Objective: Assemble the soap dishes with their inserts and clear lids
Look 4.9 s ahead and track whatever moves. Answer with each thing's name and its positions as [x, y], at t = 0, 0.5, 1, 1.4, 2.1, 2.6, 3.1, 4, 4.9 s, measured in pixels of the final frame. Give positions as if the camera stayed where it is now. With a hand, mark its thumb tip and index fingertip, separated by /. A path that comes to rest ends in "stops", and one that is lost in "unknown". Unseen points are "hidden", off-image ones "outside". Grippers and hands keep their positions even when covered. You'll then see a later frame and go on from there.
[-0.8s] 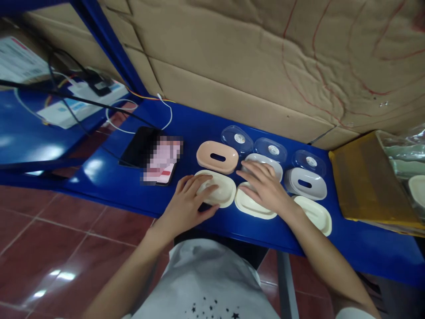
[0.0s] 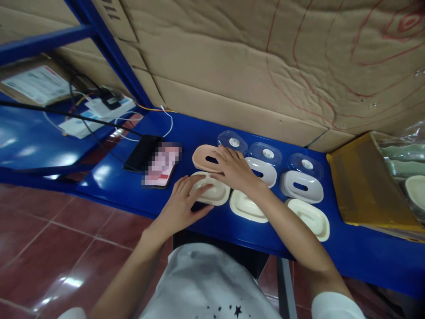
peach slotted soap dish insert: [211, 159] [219, 154] [211, 179] stops
clear lid with sticker: [232, 143] [232, 143] [232, 143] [232, 143] [232, 143] [232, 143] [231, 141] [231, 146] [211, 174]
left hand: [210, 202]/[213, 186] [211, 196]/[212, 173] [212, 197]/[217, 181] [211, 196]/[213, 186] [210, 194]/[214, 186] [209, 193]/[215, 188] [209, 192]/[214, 187] [209, 192]/[214, 186] [209, 193]/[209, 170]
right hand: [211, 174]/[210, 155] [218, 168]/[220, 145] [212, 195]/[209, 168] [212, 197]/[208, 172] [213, 195]/[208, 171] [233, 160]/[237, 141] [230, 160]/[233, 143] [229, 160]/[232, 145] [224, 191]/[206, 169]

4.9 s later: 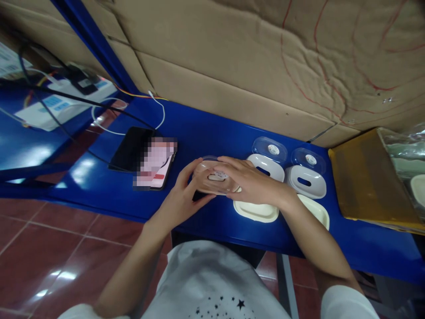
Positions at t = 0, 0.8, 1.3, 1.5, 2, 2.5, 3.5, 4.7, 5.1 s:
peach slotted soap dish insert: [215, 179] [215, 179] [214, 179] [213, 179] [214, 179] [214, 179] [225, 155] [223, 134] [223, 134]
grey slotted soap dish insert: [266, 170] [266, 170] [266, 170] [266, 170] [266, 170] [266, 170] [272, 181] [271, 167] [259, 171]
clear lid with sticker: [215, 175] [215, 177] [214, 177] [213, 177] [214, 177] [214, 176] [225, 152] [224, 131] [224, 131]
cream soap dish base: [256, 207] [256, 207] [256, 207] [256, 207] [256, 207] [256, 207] [256, 207] [257, 191] [243, 177]
left hand: [211, 193]/[212, 169] [212, 193]/[210, 169] [212, 195]/[211, 167] [212, 195]/[211, 168] [212, 194]/[213, 170] [211, 193]/[214, 172] [214, 163]/[222, 157] [236, 207]/[254, 186] [234, 192]/[247, 165]
right hand: [228, 192]/[208, 168] [230, 193]/[206, 174] [230, 191]/[206, 174] [229, 192]/[207, 175] [222, 195]/[210, 173] [222, 194]/[208, 173] [269, 169]/[263, 154] [264, 184]/[268, 159] [256, 192]/[256, 166]

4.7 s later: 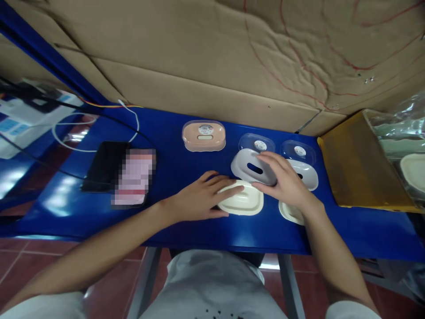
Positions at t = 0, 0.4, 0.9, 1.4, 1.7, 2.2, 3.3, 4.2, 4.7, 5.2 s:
grey slotted soap dish insert: [254, 168] [243, 177] [237, 185] [235, 184] [236, 184] [237, 183] [236, 180] [239, 183] stops
clear lid with sticker: [257, 145] [257, 145] [257, 145] [257, 145] [257, 145] [257, 145] [257, 145] [253, 156] [255, 159] [258, 158]
cream soap dish base: [240, 198] [224, 187] hidden hidden hidden hidden hidden hidden hidden hidden
left hand: [227, 212]/[243, 189] [223, 197]/[231, 168] [226, 204]/[238, 175] [229, 202]/[236, 179] [228, 201]/[237, 178] [227, 198]/[238, 180] [225, 197]/[232, 180] [227, 198]/[231, 183] [226, 197]/[232, 183] [226, 197]/[234, 179]
right hand: [253, 185]/[254, 158] [245, 195]/[242, 168] [241, 203]/[234, 181] [239, 201]/[233, 181] [241, 199]/[234, 180] [240, 199]/[233, 181] [239, 198]/[233, 177] [258, 170]/[261, 155] [259, 171]/[261, 152] [259, 171]/[265, 152]

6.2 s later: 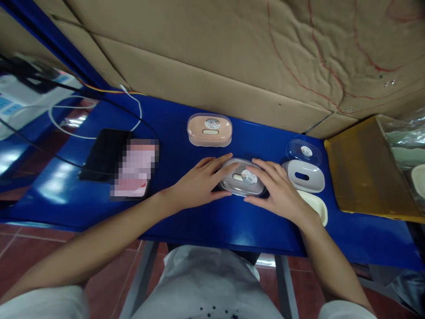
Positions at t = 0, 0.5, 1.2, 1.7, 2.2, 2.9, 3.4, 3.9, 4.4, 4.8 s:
grey slotted soap dish insert: [240, 178] [241, 177] [239, 178] [239, 179] [239, 178] [236, 170] [236, 168] [239, 169] [226, 160] [222, 157]
grey slotted soap dish insert: [303, 176] [303, 176] [303, 176] [303, 176] [303, 176] [303, 176] [297, 177] [299, 176] [301, 176] [285, 168]
clear lid with sticker: [242, 176] [242, 176] [240, 175] [240, 175] [240, 176] [238, 167] [237, 166] [240, 167] [227, 157] [223, 154]
cream soap dish base: [313, 207] [313, 207] [313, 207] [313, 207] [313, 207] [313, 207] [313, 207] [313, 207] [306, 209] [280, 205]
left hand: [231, 192]/[239, 164] [229, 191]/[238, 166] [231, 193]/[238, 164] [231, 192]/[238, 163] [231, 192]/[238, 164] [225, 181]/[233, 158] [221, 179]/[240, 174] [225, 180]/[239, 173] [221, 171]/[231, 164] [233, 197]/[244, 192]
right hand: [246, 196]/[245, 166] [245, 195]/[244, 167] [244, 195]/[242, 167] [244, 196]/[242, 166] [244, 194]/[242, 166] [270, 177]/[268, 158] [284, 173]/[282, 159] [289, 173]/[285, 160] [304, 211]/[310, 184] [278, 208]/[287, 182]

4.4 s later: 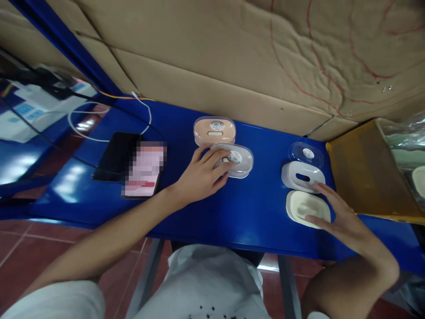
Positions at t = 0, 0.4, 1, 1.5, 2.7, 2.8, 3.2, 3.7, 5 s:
grey slotted soap dish insert: [303, 177] [287, 169] [289, 170] [287, 167] [264, 184] stops
cream soap dish base: [308, 210] [282, 205] [283, 209] [263, 195] hidden hidden hidden hidden hidden
left hand: [226, 172]/[235, 165] [237, 197]/[248, 192] [258, 218]/[259, 212] [250, 205]/[257, 191] [251, 203]/[254, 180] [251, 202]/[253, 180] [249, 201]/[255, 180] [248, 198]/[257, 180] [247, 198]/[253, 185]
right hand: [307, 212]/[312, 185] [281, 208]/[289, 183] [285, 183]/[287, 157] [281, 181]/[287, 159] [263, 205]/[261, 178] [263, 205]/[261, 178] [264, 203]/[261, 178] [263, 201]/[257, 180] [291, 171]/[297, 150]

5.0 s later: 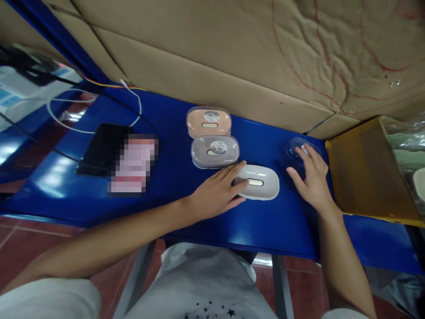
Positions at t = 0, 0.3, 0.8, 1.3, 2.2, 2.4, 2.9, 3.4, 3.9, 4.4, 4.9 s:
grey slotted soap dish insert: [256, 183] [255, 184] [255, 184] [255, 184] [256, 185] [255, 185] [256, 186] [255, 186] [255, 186] [255, 186] [271, 171]
clear lid with sticker: [302, 151] [301, 151] [295, 160] [286, 165] [257, 182] [257, 183] [258, 184] [257, 184] [256, 185] [256, 183] [272, 168]
left hand: [242, 197]/[249, 183] [243, 198]/[246, 185] [243, 198]/[245, 185] [244, 199]/[251, 176] [246, 202]/[254, 170] [246, 201]/[255, 171] [246, 202]/[255, 173] [246, 202]/[254, 173] [247, 205]/[256, 173] [245, 204]/[253, 173] [241, 182]/[248, 167]
right hand: [289, 170]/[295, 148] [290, 166]/[299, 148] [288, 169]/[300, 150] [280, 180]/[287, 158] [257, 204]/[259, 172] [256, 204]/[258, 172] [257, 205]/[257, 175] [256, 206]/[256, 176] [254, 208]/[254, 176] [263, 204]/[260, 175] [277, 188]/[280, 162]

